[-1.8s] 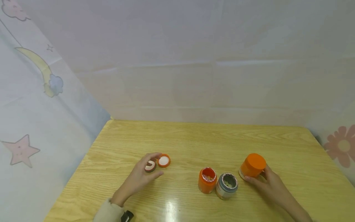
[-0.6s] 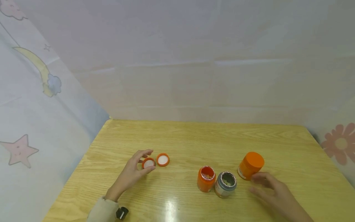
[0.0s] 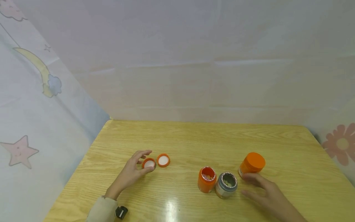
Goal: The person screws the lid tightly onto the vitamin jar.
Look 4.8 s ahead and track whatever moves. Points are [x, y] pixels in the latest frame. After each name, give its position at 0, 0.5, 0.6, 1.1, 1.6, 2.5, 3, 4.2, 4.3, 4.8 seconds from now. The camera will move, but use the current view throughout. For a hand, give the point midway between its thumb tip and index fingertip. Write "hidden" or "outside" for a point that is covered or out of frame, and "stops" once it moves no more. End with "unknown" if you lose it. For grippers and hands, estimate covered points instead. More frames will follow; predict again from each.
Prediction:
gray jar lid with orange and white interior: [149, 165] [149, 165] [149, 165] [149, 165] [149, 165] [148, 165] [148, 164] [154, 169] [155, 169] [159, 174]
gray vitamin jar with white label: [226, 186] [226, 186] [226, 186] [226, 186] [227, 185] [228, 187] [228, 193] [222, 200] [221, 201] [219, 204]
left hand: [156, 161] [155, 162] [154, 162] [154, 164] [153, 165] [153, 165] [153, 165] [159, 169] [159, 170] [165, 176]
right hand: [246, 185] [236, 185] [234, 186] [228, 187] [227, 187] [228, 190] [229, 194] [223, 201] [222, 202] [219, 206]

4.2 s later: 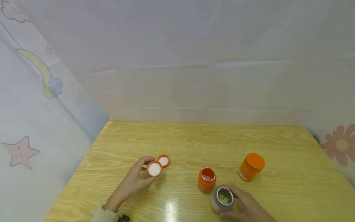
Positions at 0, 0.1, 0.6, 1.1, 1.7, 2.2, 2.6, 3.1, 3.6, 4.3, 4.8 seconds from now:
gray jar lid with orange and white interior: [154, 169] [155, 170] [159, 175] [162, 178] [166, 182] [169, 185] [171, 188] [175, 191] [178, 195] [181, 198] [183, 199]
gray vitamin jar with white label: [222, 200] [221, 202] [219, 205] [215, 208] [214, 210] [214, 210] [214, 211] [214, 210] [212, 210] stops
left hand: [159, 170] [160, 170] [165, 176] [168, 180] [172, 184] [175, 188] [177, 190] [181, 193] [185, 197] [188, 201] [189, 201]
right hand: [223, 201] [222, 202] [219, 206] [217, 208] [215, 211] [215, 211] [215, 212] [215, 211] [213, 211] stops

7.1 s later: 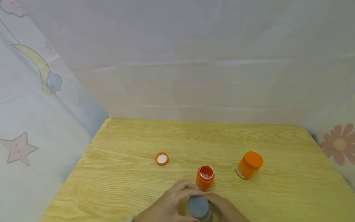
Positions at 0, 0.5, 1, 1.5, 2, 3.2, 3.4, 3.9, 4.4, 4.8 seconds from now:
gray jar lid with orange and white interior: [199, 207] [205, 211] stops
left hand: [206, 210] [215, 215] [209, 211] [209, 209] [207, 210] [210, 212] stops

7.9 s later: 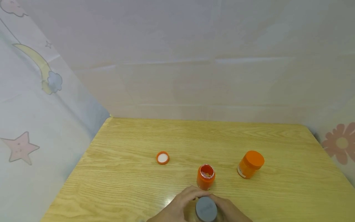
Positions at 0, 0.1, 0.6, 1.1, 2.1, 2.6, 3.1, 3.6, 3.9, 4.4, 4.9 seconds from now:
gray jar lid with orange and white interior: [206, 209] [206, 209] [206, 209] [206, 209] [206, 209] [206, 209] [206, 209] [210, 208] [218, 206] [229, 193] [233, 180]
gray vitamin jar with white label: hidden hidden hidden hidden hidden hidden hidden hidden [215, 211] [226, 198] [229, 184]
left hand: [211, 212] [210, 212] [211, 211] [210, 212] [210, 210] [210, 211] [211, 210] [209, 209] [205, 204] [197, 192] [188, 179]
right hand: [204, 210] [204, 211] [204, 211] [205, 212] [205, 213] [204, 213] [204, 213] [206, 213] [214, 211] [226, 200] [229, 187]

